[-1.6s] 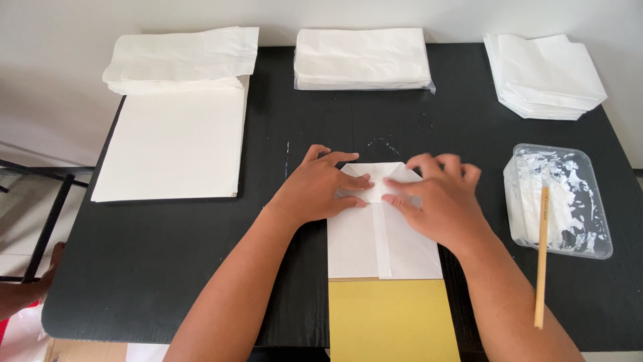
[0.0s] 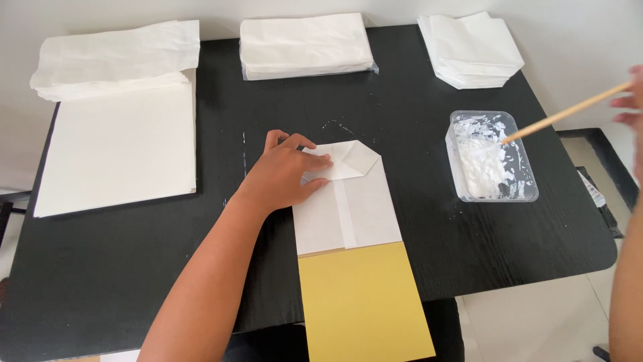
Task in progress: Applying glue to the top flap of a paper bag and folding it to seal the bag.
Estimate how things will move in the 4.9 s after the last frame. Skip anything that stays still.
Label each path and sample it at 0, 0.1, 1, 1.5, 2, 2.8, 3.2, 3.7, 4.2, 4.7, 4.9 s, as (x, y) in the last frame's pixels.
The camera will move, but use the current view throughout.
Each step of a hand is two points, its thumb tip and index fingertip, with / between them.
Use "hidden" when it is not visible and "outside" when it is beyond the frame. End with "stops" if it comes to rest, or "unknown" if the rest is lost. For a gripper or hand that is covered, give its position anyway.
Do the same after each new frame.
white paper bag with yellow card insert: (352, 241) (351, 244) (341, 235) (348, 259) (349, 257) (347, 262) (349, 258) (353, 257) stops
wooden glue stick: (571, 111) (569, 112) (556, 110) stops
left hand: (324, 180)/(329, 165) (325, 181)/(333, 162) (328, 186)/(335, 160) (322, 223)/(319, 195) (322, 219)/(323, 206) (337, 242)/(341, 218) (340, 211)/(337, 172) (334, 194)/(327, 166) (336, 199)/(328, 167) (328, 193)/(316, 161) (337, 204)/(329, 165)
right hand: (629, 82)/(628, 69) (598, 91)/(595, 94) outside outside (630, 268)/(603, 251) (578, 237)/(563, 225) (356, 200)/(347, 173) (357, 198)/(346, 184) (360, 198)/(345, 173) (359, 199)/(348, 178) (360, 200)/(350, 180)

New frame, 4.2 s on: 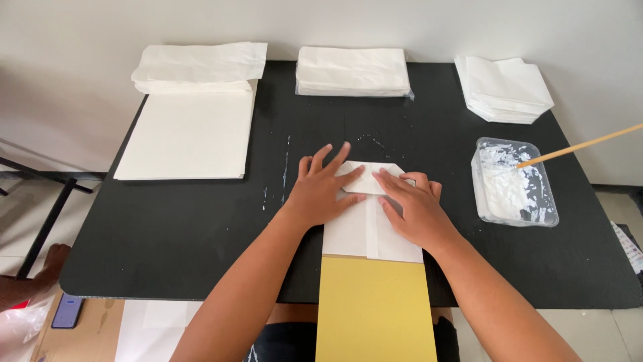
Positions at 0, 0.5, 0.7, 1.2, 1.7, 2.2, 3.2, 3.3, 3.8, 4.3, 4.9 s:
white paper bag with yellow card insert: (373, 254) (372, 254) (375, 257) (374, 256) (373, 257) (374, 258) (373, 260) (373, 262) (377, 262) (371, 262) (353, 253)
left hand: (364, 198)/(359, 171) (357, 192)/(349, 165) (364, 203)/(361, 169) (367, 206)/(367, 184) (364, 201)/(367, 185) (363, 197)/(367, 175) (364, 176)/(369, 166) (361, 171)/(368, 159) (356, 173)/(356, 151) (359, 177)/(358, 151) (362, 160)/(355, 137)
right hand: (385, 202)/(374, 178) (384, 202)/(376, 184) (384, 203)/(377, 185) (388, 201)/(391, 175) (387, 191)/(384, 172) (380, 201)/(370, 186) (381, 179)/(378, 184) (381, 173)/(377, 174) (372, 183)/(383, 170) (373, 195)/(379, 166) (375, 190)/(389, 166)

